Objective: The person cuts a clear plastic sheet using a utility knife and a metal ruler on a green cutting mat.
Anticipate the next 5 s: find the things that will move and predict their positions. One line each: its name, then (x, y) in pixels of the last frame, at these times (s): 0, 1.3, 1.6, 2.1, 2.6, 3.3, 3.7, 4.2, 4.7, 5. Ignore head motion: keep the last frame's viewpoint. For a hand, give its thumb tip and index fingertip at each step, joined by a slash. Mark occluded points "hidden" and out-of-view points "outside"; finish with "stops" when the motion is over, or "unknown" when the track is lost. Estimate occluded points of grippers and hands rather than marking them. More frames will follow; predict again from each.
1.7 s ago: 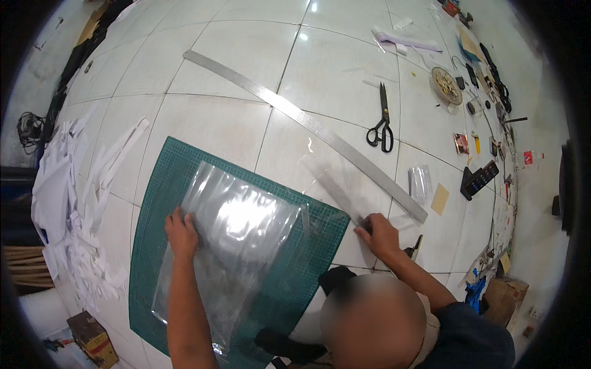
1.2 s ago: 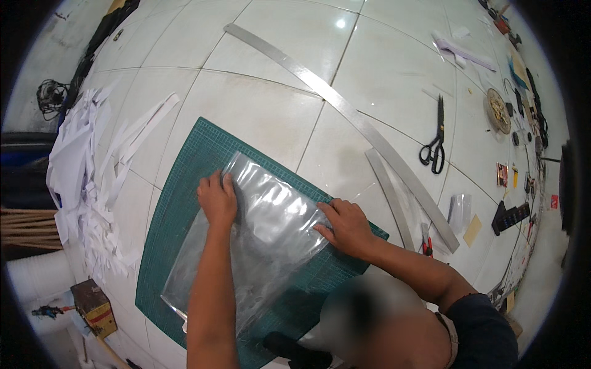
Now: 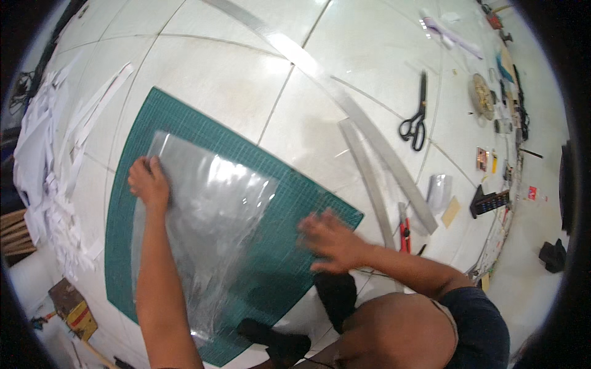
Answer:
short metal ruler: (373, 184) (327, 190) (250, 198) (251, 189) (256, 187) (254, 186) (258, 186) (267, 187) stops
left hand: (151, 159)/(142, 160) (157, 203)/(148, 202) (175, 188)/(156, 177) (211, 170)/(180, 147) (206, 167)/(178, 143) (213, 166)/(179, 143) (215, 166)/(181, 141) stops
right hand: (314, 250)/(307, 219) (362, 230)/(361, 218) (303, 228)/(301, 208) (314, 235)/(311, 212) (312, 232)/(315, 213) (306, 200)/(311, 195) (315, 210)/(312, 201) (311, 244)/(301, 230) (330, 234)/(328, 214) (328, 230)/(327, 213)

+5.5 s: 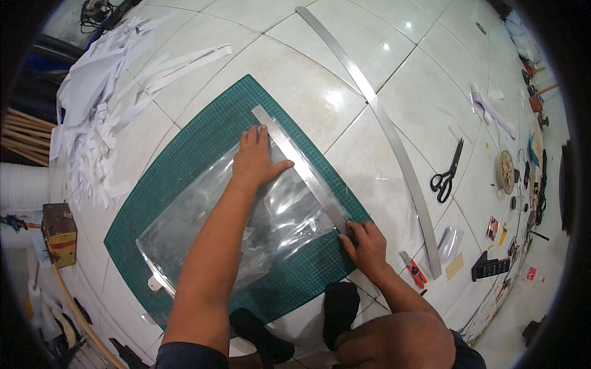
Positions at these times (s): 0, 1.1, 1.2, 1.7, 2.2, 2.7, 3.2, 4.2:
short metal ruler: (314, 183) (319, 189) (320, 189) stops
tarnished metal bulldog clip: (430, 295) (430, 295) (430, 295) (430, 295) (430, 295) (430, 295) (330, 270) (160, 192)
left hand: (288, 163)/(263, 126) (244, 137)/(243, 136) (244, 137)/(244, 136) (244, 138)/(242, 137) (214, 156)/(209, 151) (153, 217)/(148, 208) (137, 244)/(134, 233) (174, 220)/(166, 210)
right hand: (345, 237)/(351, 222) (350, 215)/(349, 212) (349, 215)/(349, 212) (356, 225)/(357, 216) (409, 263)/(411, 259) (429, 292)/(434, 293) (408, 297)/(418, 292) (150, 155)/(171, 160)

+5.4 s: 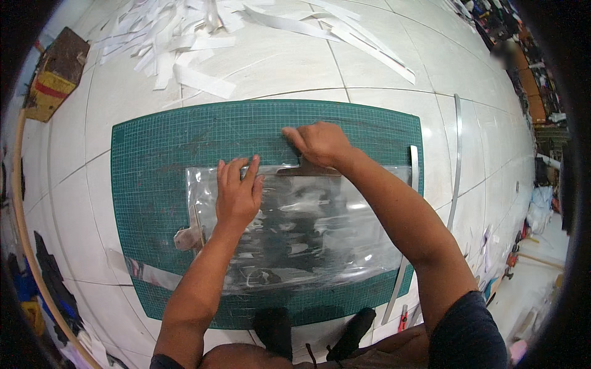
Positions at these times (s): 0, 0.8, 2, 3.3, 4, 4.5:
short metal ruler: (410, 235) (394, 229) (392, 234) (402, 236) (402, 229) (383, 226)
red utility knife: (403, 320) (403, 320) (390, 301) (390, 296) (394, 300) (391, 301)
left hand: (261, 179)/(259, 159) (253, 165)/(254, 146) (389, 214)/(396, 163) (392, 213)/(401, 161) (394, 228)/(400, 176) unknown
right hand: (289, 136)/(300, 138) (384, 310)/(392, 303) (379, 305)/(387, 298) (377, 300)/(386, 297) (381, 301)/(388, 302) (377, 303)/(385, 304)

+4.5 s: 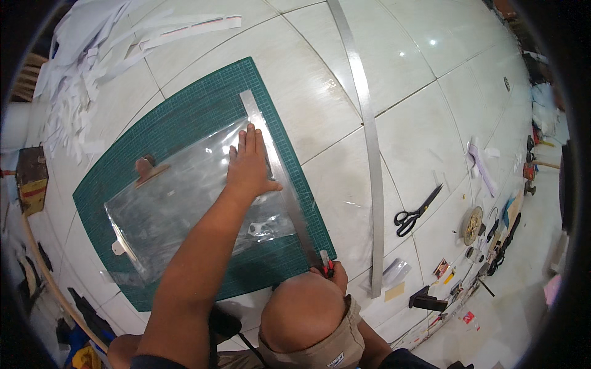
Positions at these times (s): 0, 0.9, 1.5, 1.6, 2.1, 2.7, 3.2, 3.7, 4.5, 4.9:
red utility knife: (328, 267) (285, 140) (270, 129) (269, 128) (309, 228) (307, 186) (269, 135) (289, 176) (307, 220) (324, 245)
right hand: (312, 270)/(326, 270) (286, 163)/(293, 156) (273, 145)/(280, 142) (274, 147)/(280, 144) (310, 244)/(316, 240) (308, 206)/(315, 200) (272, 151)/(280, 148) (294, 198)/(300, 193) (305, 235)/(312, 231) (312, 253)/(326, 252)

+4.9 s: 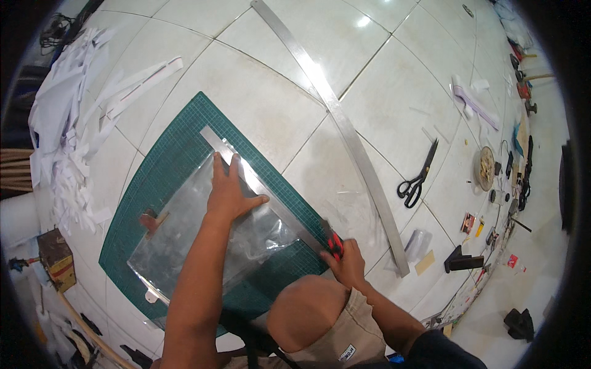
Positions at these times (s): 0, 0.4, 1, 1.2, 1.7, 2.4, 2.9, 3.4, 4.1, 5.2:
short metal ruler: (271, 199) (260, 197) (240, 189) (240, 189) (256, 189) (243, 187) (240, 192) (238, 192) hidden (232, 188)
red utility knife: (333, 242) (332, 265) (310, 216) (338, 225) (351, 237) stops
tan cardboard template: (425, 262) (425, 262) (425, 262) (425, 262) (436, 262) (428, 222) (291, 210) (282, 218) (280, 220) (254, 191)
left hand: (264, 202)/(234, 156) (246, 188)/(226, 160) (183, 205)/(178, 182) (194, 204)/(189, 180) (237, 192)/(216, 162) (249, 191)/(214, 160) (250, 196)/(212, 161) (246, 199)/(212, 162) unknown
right hand: (326, 252)/(340, 247) (327, 273)/(337, 262) (306, 224)/(317, 215) (333, 227)/(342, 218) (427, 256)/(435, 264) (434, 229)/(438, 222) (303, 209)/(306, 198) (297, 217)/(302, 204) (296, 218)/(301, 207) (271, 187)/(276, 176)

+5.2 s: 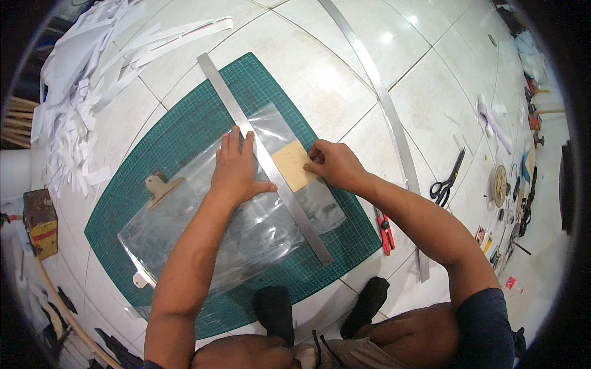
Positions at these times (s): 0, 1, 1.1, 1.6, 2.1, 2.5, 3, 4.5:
tan cardboard template: (295, 165) (270, 124) (269, 125) (364, 147) (362, 198) (336, 168) (285, 117) (263, 123)
right hand: (309, 167)/(315, 157) (285, 129)/(293, 123) (284, 130)/(292, 122) (353, 145)/(354, 138) (345, 186)/(342, 156) (327, 159)/(335, 144) (291, 124)/(300, 113) (279, 124)/(289, 121)

